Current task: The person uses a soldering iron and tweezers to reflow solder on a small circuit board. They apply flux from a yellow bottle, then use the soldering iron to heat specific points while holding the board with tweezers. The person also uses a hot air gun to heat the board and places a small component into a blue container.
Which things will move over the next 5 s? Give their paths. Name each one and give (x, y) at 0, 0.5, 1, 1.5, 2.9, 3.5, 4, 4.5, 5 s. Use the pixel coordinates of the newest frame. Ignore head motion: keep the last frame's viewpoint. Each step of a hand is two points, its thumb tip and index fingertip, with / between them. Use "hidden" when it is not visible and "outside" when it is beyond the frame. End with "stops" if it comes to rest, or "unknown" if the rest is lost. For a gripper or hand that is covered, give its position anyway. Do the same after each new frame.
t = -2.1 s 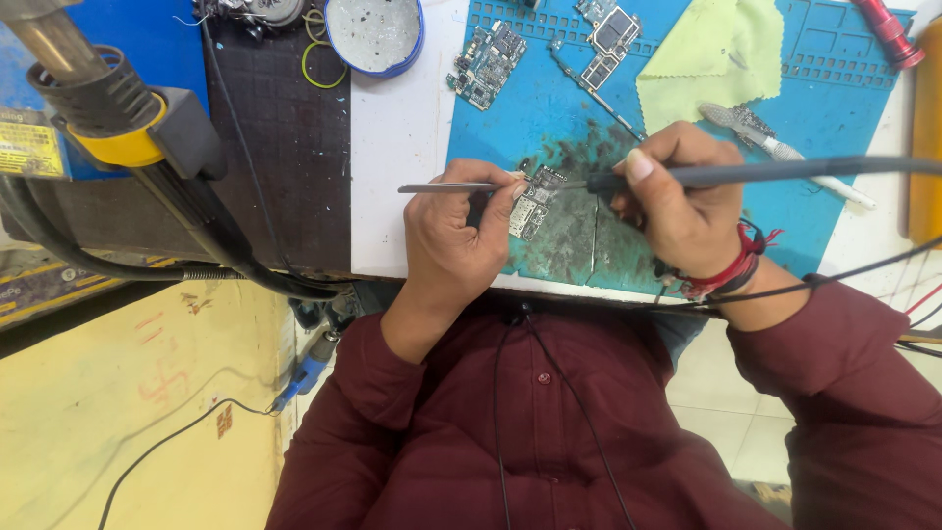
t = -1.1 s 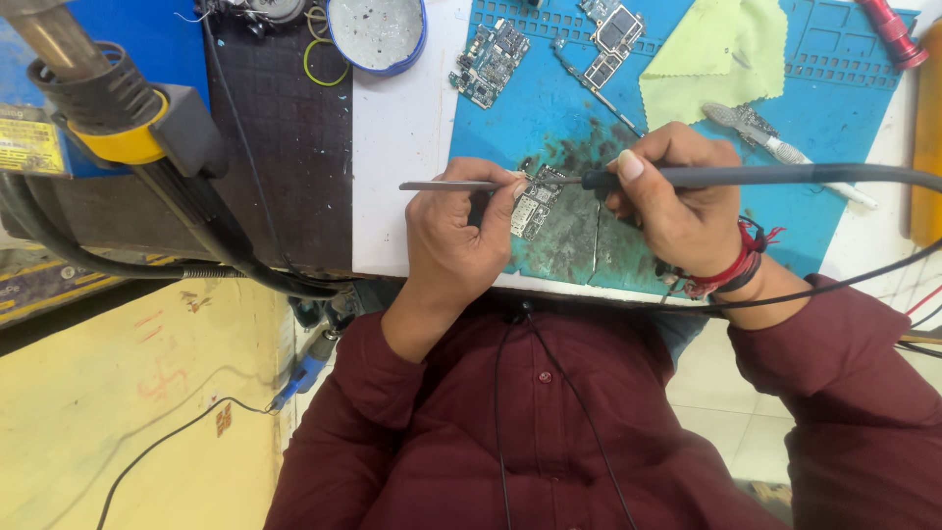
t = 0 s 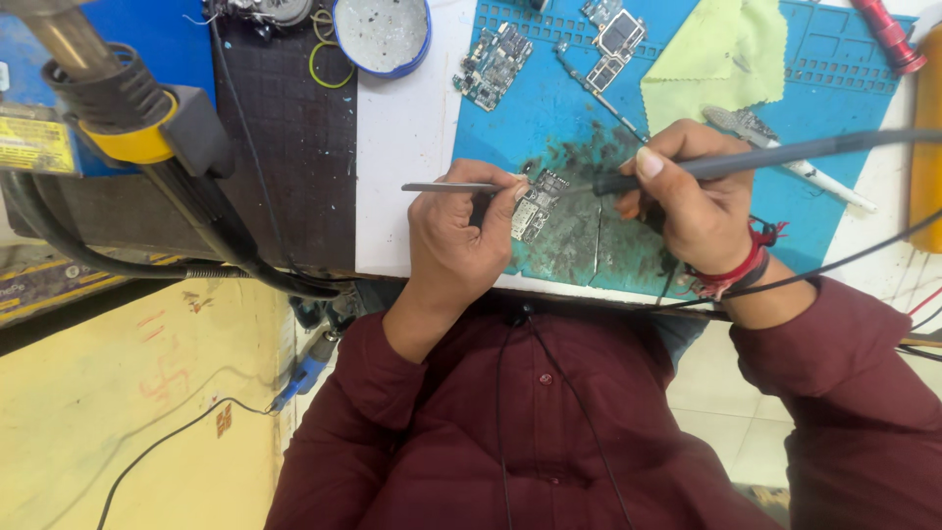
grey soldering iron: (677, 174) (655, 238) (630, 272) (627, 270) (631, 258) (632, 260) (631, 267) stops
right hand: (644, 159)/(636, 178) (602, 215)/(627, 197) (591, 231)/(607, 235) (583, 226)/(599, 228) (585, 219)/(599, 220) (587, 219)/(602, 224) (588, 226)/(603, 230) stops

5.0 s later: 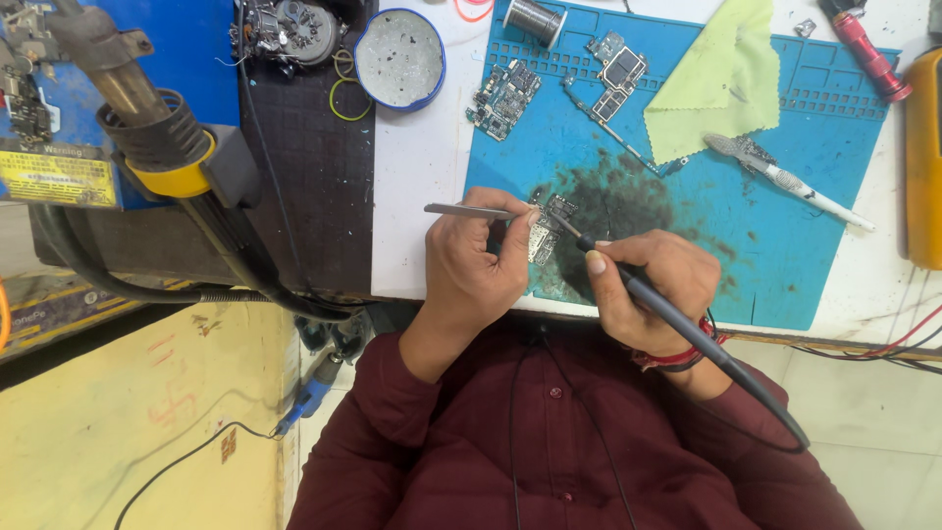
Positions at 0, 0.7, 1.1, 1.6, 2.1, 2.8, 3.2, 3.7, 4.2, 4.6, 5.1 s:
grey soldering iron: (637, 289) (673, 273) (710, 298) (717, 315) (741, 327) (657, 280) (643, 285) stops
right hand: (593, 248)/(609, 252) (641, 242)/(650, 236) (673, 260)/(684, 253) (674, 284)/(686, 264) (699, 279)/(705, 286) (613, 244)/(619, 244) (599, 244)/(608, 247) stops

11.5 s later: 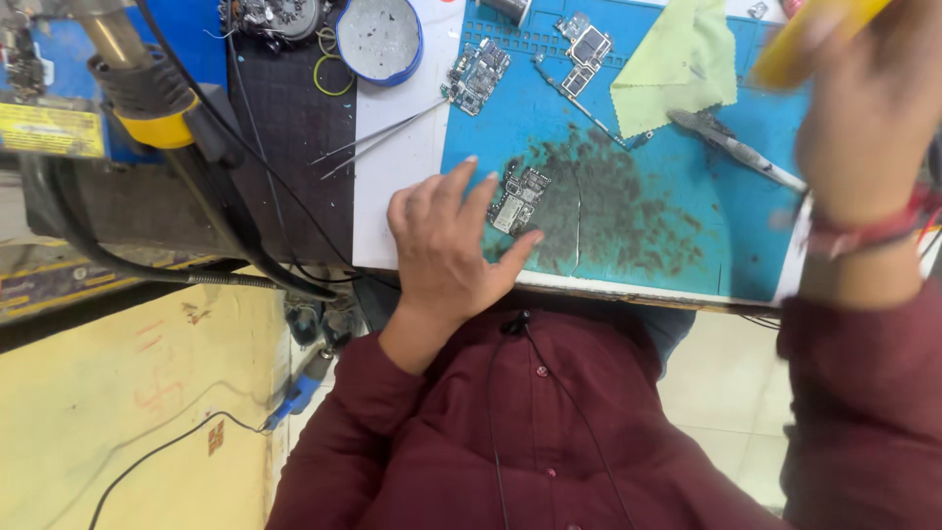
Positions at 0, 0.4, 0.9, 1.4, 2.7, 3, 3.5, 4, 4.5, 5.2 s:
small circuit board with white label: (518, 202) (532, 204) (538, 201) (539, 201) (521, 199) (521, 199) (524, 199) stops
yellow squeeze bottle: hidden (639, 227) (635, 226) (637, 228) (371, 178) stops
white toothbrush: (745, 153) (745, 153) (745, 153) (745, 153) (734, 145) (704, 173) (581, 222) (573, 248) (569, 240) (560, 226)
left hand: (527, 231)/(491, 182) (534, 230)/(512, 189) (538, 229)/(518, 192) (538, 228)/(518, 190) (408, 184)/(345, 145) (487, 255)/(445, 229) (532, 219)/(521, 183) stops

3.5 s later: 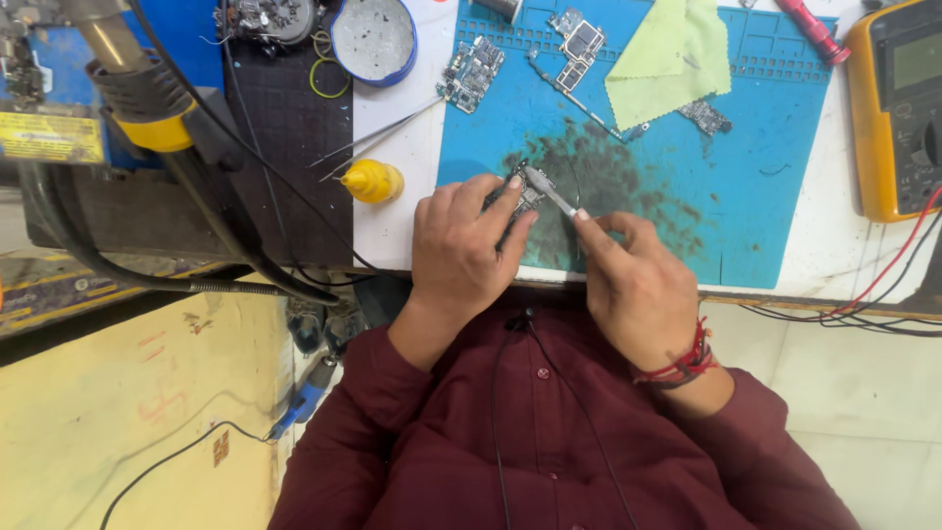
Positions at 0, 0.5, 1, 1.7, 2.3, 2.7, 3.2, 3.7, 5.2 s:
small circuit board with white label: (523, 196) (531, 195) (528, 196) (528, 198) (530, 199) (527, 202) (532, 216) stops
white toothbrush: (580, 216) (574, 243) (569, 235) (559, 222) (623, 218) (573, 231) (588, 237) (559, 226) (555, 221)
left hand: (531, 216)/(519, 181) (534, 220)/(524, 184) (532, 220)/(522, 184) (532, 216)/(525, 181) (537, 221)/(521, 170) (535, 221)/(521, 166) (545, 247)/(521, 166) (546, 253)/(509, 149) (550, 260)/(532, 127)
right hand: (596, 255)/(581, 218) (581, 281)/(570, 239) (579, 278)/(567, 233) (572, 263)/(561, 221) (625, 238)/(636, 211) (578, 247)/(581, 217) (582, 246)/(580, 216) (568, 259)/(553, 219) (568, 254)/(551, 216)

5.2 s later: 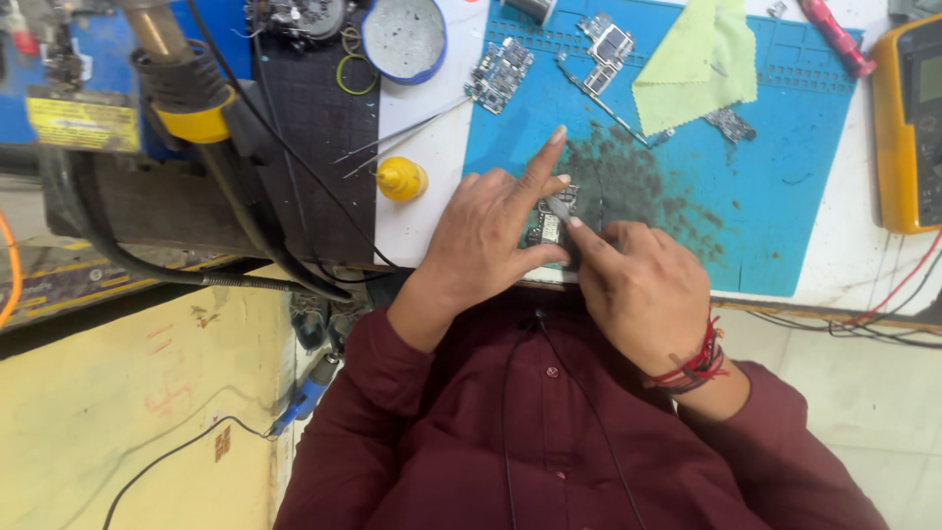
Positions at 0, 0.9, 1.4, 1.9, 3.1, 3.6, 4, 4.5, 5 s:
white toothbrush: (574, 224) (569, 208) (574, 209) (579, 214) (566, 197) (623, 232) (578, 213) (575, 198) (604, 201)
right hand: (584, 257)/(568, 219) (590, 248)/(570, 214) (600, 248)/(576, 212) (599, 244)/(576, 213) (580, 224)/(564, 199) (624, 244)/(618, 224) (595, 237)/(574, 208) (599, 226)/(575, 202) (602, 223)/(577, 200)

